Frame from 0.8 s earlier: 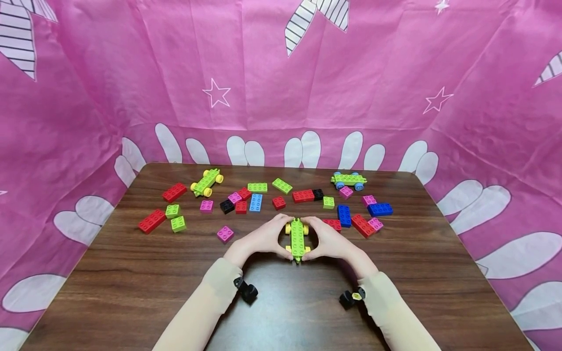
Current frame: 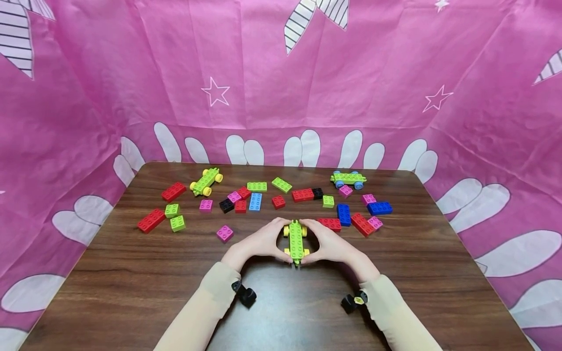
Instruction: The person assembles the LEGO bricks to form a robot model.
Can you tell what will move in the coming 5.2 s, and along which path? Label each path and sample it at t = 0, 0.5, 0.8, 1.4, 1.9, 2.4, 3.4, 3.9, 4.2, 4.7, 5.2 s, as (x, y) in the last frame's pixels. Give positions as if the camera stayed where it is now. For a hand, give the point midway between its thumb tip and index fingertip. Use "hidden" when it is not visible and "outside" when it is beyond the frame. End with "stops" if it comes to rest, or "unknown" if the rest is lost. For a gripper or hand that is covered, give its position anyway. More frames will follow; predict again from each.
small pink square brick: (346, 190) (346, 190) (346, 190) (346, 190) (346, 190) (345, 190) (344, 187) (328, 196) (316, 207) (303, 220) (298, 228)
right hand: (305, 241) (321, 220) (334, 209) (354, 193) (354, 190) (353, 190) (352, 188) (333, 196) (321, 208) (308, 222) (302, 231)

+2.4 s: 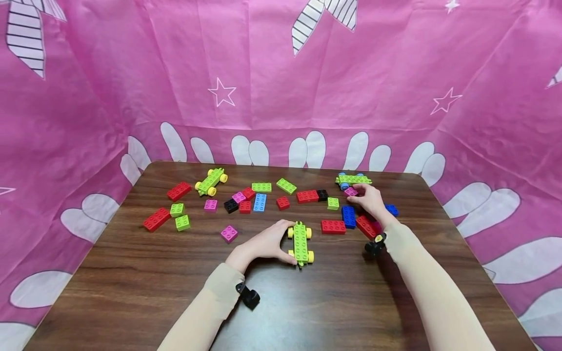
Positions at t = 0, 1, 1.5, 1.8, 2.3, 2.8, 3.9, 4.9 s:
small pink square brick: (350, 192) (350, 189) (333, 198) (321, 209) (308, 222) (303, 230) stops
right hand: (358, 192) (357, 190) (338, 198) (326, 210) (312, 224) (307, 232) stops

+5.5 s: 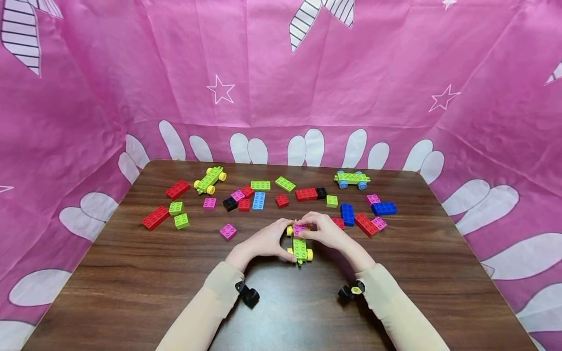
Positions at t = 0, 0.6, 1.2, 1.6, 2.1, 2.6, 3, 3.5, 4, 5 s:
right hand: (302, 231) (303, 232) (302, 232) (303, 232) (305, 213) (299, 191) (296, 184) (293, 185) stops

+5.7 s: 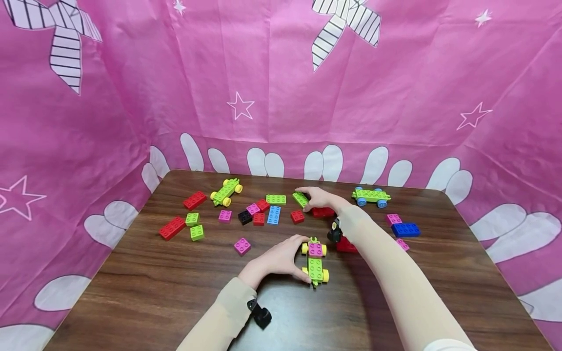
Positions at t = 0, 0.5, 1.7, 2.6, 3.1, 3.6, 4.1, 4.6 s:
flat green rectangular brick: (301, 200) (304, 197) (311, 212) (318, 236) (317, 242) stops
right hand: (305, 200) (306, 196) (310, 214) (318, 237) (317, 245) stops

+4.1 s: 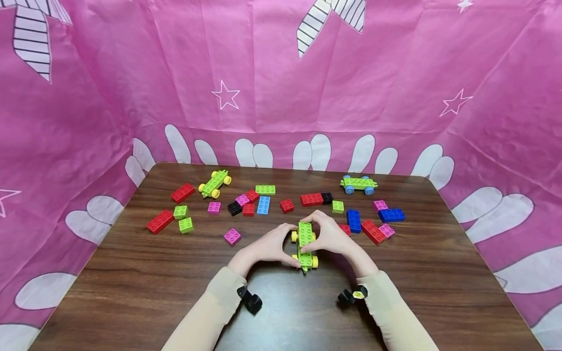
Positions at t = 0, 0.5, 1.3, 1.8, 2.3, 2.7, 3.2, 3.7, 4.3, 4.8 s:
left hand: (305, 247) (305, 248) (306, 247) (306, 247) (306, 248) (306, 248) (305, 247) (304, 243) (305, 235) (306, 237)
right hand: (306, 238) (305, 238) (305, 238) (305, 238) (305, 238) (305, 238) (306, 238) (306, 229) (302, 205) (295, 203)

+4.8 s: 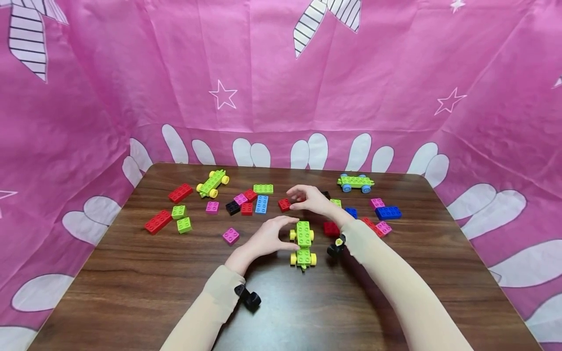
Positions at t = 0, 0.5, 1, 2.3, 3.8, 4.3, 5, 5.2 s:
small red square brick: (284, 205) (284, 205) (285, 204) (299, 204) (307, 221) (305, 223) stops
right hand: (293, 201) (290, 203) (289, 205) (303, 205) (312, 222) (309, 224) stops

